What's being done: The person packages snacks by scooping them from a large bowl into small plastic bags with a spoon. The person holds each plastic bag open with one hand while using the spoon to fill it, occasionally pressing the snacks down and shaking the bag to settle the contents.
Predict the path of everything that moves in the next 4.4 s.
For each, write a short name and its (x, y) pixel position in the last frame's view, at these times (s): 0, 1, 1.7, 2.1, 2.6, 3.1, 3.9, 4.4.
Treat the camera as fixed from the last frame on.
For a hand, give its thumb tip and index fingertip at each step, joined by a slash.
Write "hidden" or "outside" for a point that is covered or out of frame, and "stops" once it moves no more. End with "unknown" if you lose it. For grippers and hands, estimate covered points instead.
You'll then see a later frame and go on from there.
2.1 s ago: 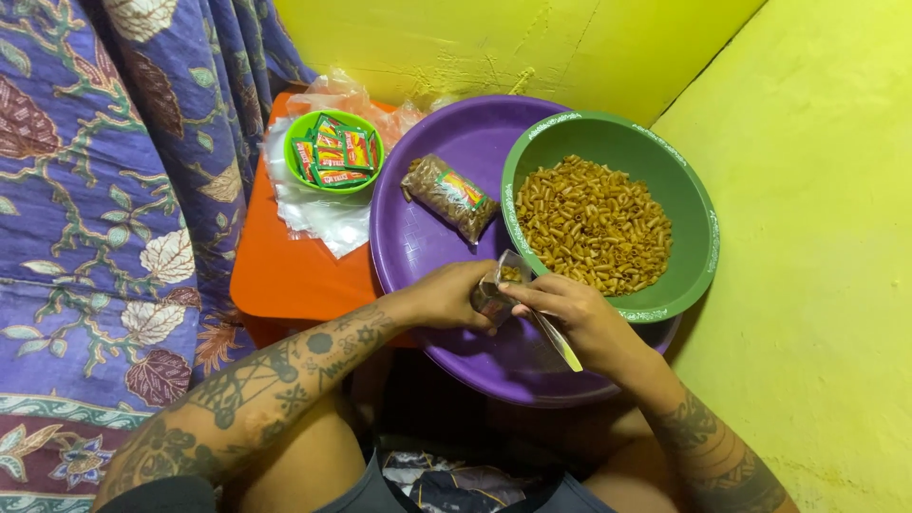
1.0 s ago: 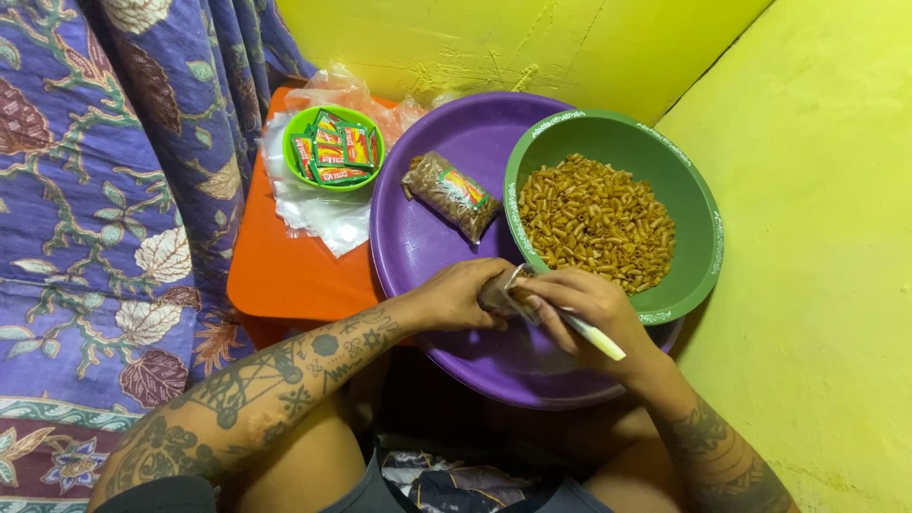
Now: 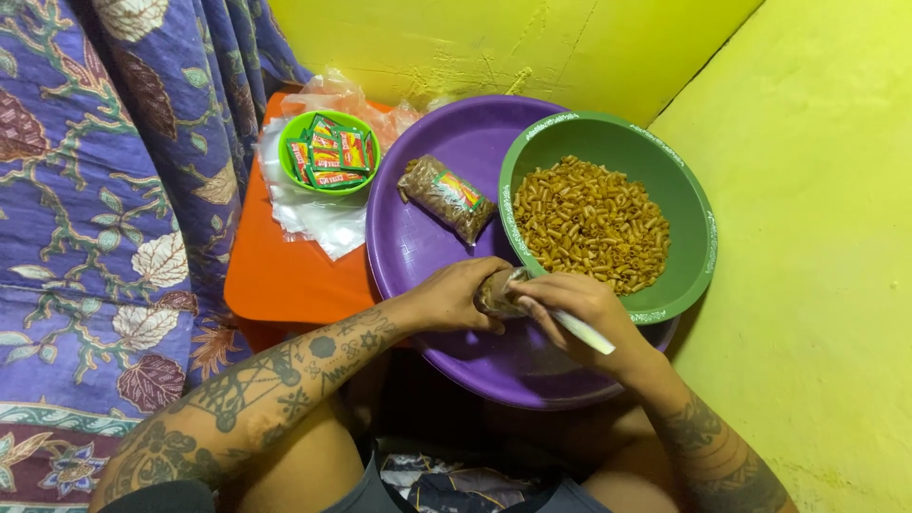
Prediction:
metal spoon: (553, 313) (555, 312) (565, 309) (555, 315) (552, 312) (541, 318) (604, 279) (681, 234)
left hand: (500, 333)/(510, 274) (502, 332)/(505, 283) (500, 335)/(511, 282) (500, 336)/(507, 261) (499, 333)/(502, 287) (499, 340)/(512, 283) (499, 332)/(504, 288) (490, 326)/(496, 294)
right hand: (529, 301)/(510, 290) (527, 298)/(512, 287) (532, 295)/(515, 282) (526, 307)/(511, 292) (526, 302)/(511, 297) (516, 307)/(501, 303) (573, 262)/(561, 251) (677, 224)/(676, 227)

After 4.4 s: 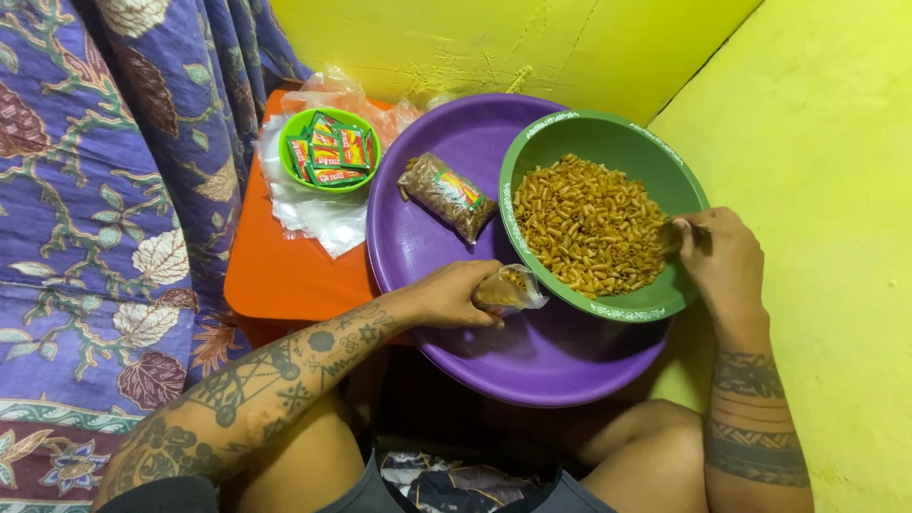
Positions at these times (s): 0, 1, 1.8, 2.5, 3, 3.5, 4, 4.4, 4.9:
metal spoon: (684, 235) (675, 228) (633, 249) (652, 234) (654, 230) (661, 224) (647, 231) (654, 228) (625, 242)
left hand: (491, 326)/(498, 294) (495, 325)/(503, 284) (492, 325)/(502, 287) (498, 327)/(502, 286) (499, 329)/(503, 287) (500, 330)/(502, 288) (496, 327)/(504, 286) (495, 320)/(503, 271) (517, 332)/(506, 291)
right hand: (680, 225)/(678, 228) (647, 225)/(640, 235) (608, 266)/(617, 281) (639, 233)/(631, 231) (639, 233)/(625, 240) (653, 220)/(635, 225) (636, 230)/(622, 237) (644, 223)/(629, 226) (608, 237)/(592, 239)

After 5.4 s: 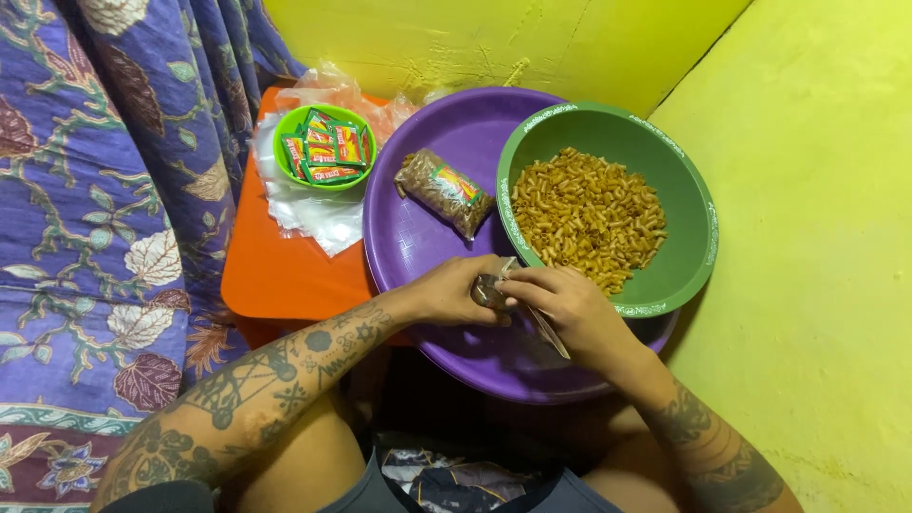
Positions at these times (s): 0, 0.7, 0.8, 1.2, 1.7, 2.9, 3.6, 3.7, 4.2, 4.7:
metal spoon: (530, 312) (533, 311) (534, 310) (532, 310) (538, 316) (559, 307) (539, 317) (546, 317) (547, 320) (553, 316)
left hand: (507, 327)/(505, 285) (495, 315)/(504, 279) (494, 316)/(503, 279) (500, 318)/(508, 274) (495, 317)/(507, 277) (500, 321)/(506, 275) (488, 319)/(502, 281) (496, 323)/(499, 282) stops
right hand: (522, 304)/(498, 282) (515, 310)/(499, 279) (514, 305)/(496, 278) (516, 306)/(496, 282) (525, 308)/(492, 288) (542, 300)/(511, 290) (520, 317)/(500, 299) (531, 311)/(500, 296) (526, 313)/(501, 294) (531, 296)/(507, 278)

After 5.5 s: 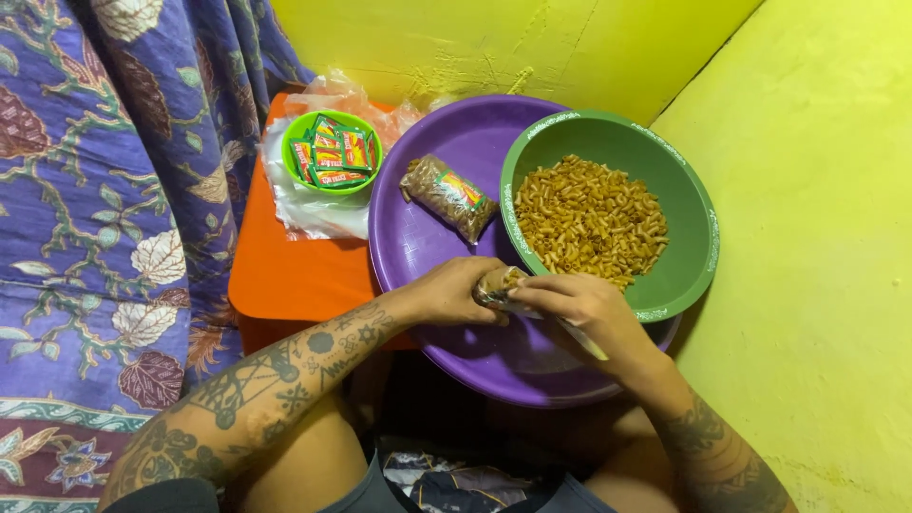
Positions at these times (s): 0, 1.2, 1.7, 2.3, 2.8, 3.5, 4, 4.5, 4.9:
metal spoon: (556, 318) (546, 329) (545, 323) (637, 237) (618, 243) stops
open clear plastic bag of snacks: (499, 286) (497, 289) (496, 289) (503, 277) (508, 276) (521, 285) (504, 292) stops
left hand: (498, 323)/(508, 283) (506, 324)/(509, 282) (500, 323)/(514, 281) (512, 301)/(518, 272) (518, 283)/(524, 261) (520, 268)/(543, 270) (500, 272)/(516, 271) (509, 271)/(506, 266) (502, 264)/(509, 264)
right hand: (541, 306)/(510, 292) (529, 309)/(500, 299) (522, 310)/(498, 297) (616, 233)/(603, 225) (633, 254)/(647, 257) (552, 285)/(538, 268) (553, 289)/(531, 276) stops

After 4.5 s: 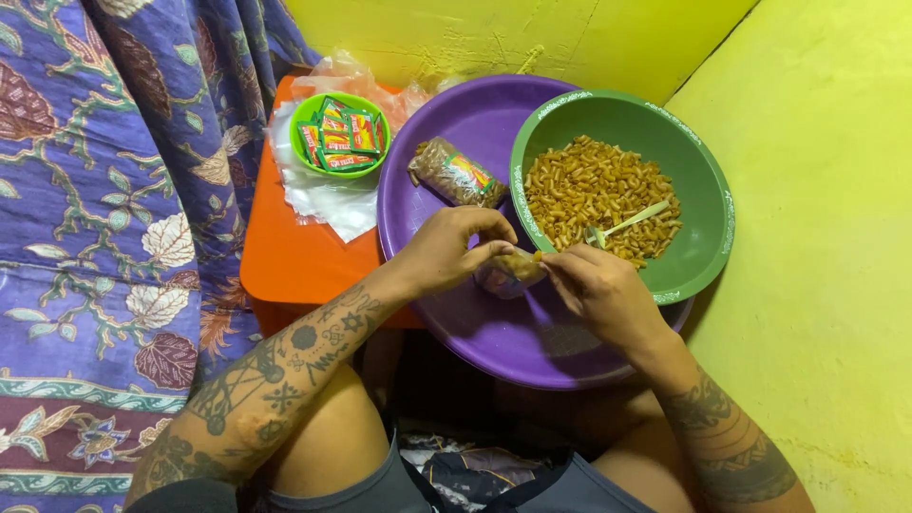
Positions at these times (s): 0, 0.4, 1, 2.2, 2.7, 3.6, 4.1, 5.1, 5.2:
open clear plastic bag of snacks: (510, 271) (512, 268) (516, 270) (496, 277) (502, 286) (499, 278) (491, 281) (454, 217) (451, 226)
left hand: (514, 250)/(511, 244) (507, 243)/(514, 242) (507, 260)/(504, 254) (499, 263)/(483, 257) (508, 278)/(497, 270) (509, 312)/(462, 226) (506, 310)/(492, 245) (489, 238)/(454, 194) (482, 243)/(449, 202)
right hand: (555, 267)/(544, 262) (557, 270)/(544, 256) (557, 260)/(550, 253) (550, 264)/(540, 260) (532, 263)/(529, 255) (538, 258)/(538, 255) (503, 292)/(499, 288) (634, 232)/(628, 221) (634, 229)/(633, 216)

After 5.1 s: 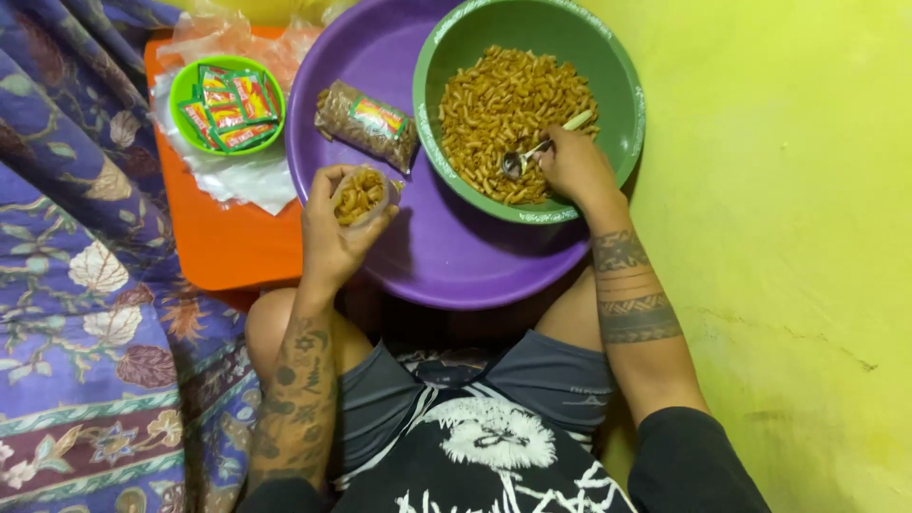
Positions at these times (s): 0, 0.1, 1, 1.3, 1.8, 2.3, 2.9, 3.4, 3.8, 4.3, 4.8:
metal spoon: (547, 144) (547, 140) (574, 125) (585, 111) (546, 133) (572, 124) (582, 121) (589, 119) (520, 124) (431, 190) (434, 159)
open clear plastic bag of snacks: (362, 198) (361, 206) (392, 204) (399, 193) (408, 169) (388, 180) (369, 169) (400, 178) (425, 191) (413, 191) (401, 178)
left hand: (399, 211)/(356, 174) (394, 217)/(354, 182) (421, 221)/(390, 185) (418, 211)/(384, 181) (427, 197)/(403, 152) (416, 201)/(385, 159) (416, 192)/(386, 156) (433, 204)/(403, 165) (446, 223)/(424, 185) (436, 212)/(416, 180) (419, 197)/(405, 165)
right hand: (546, 156)/(541, 143) (545, 153)/(545, 138) (570, 128)/(608, 92) (584, 109)/(626, 78) (541, 132)/(541, 147) (568, 122)/(559, 131) (587, 115)/(572, 117) (591, 113)/(580, 107) (514, 115)/(505, 112) (436, 188)/(428, 186) (413, 162)/(405, 160)

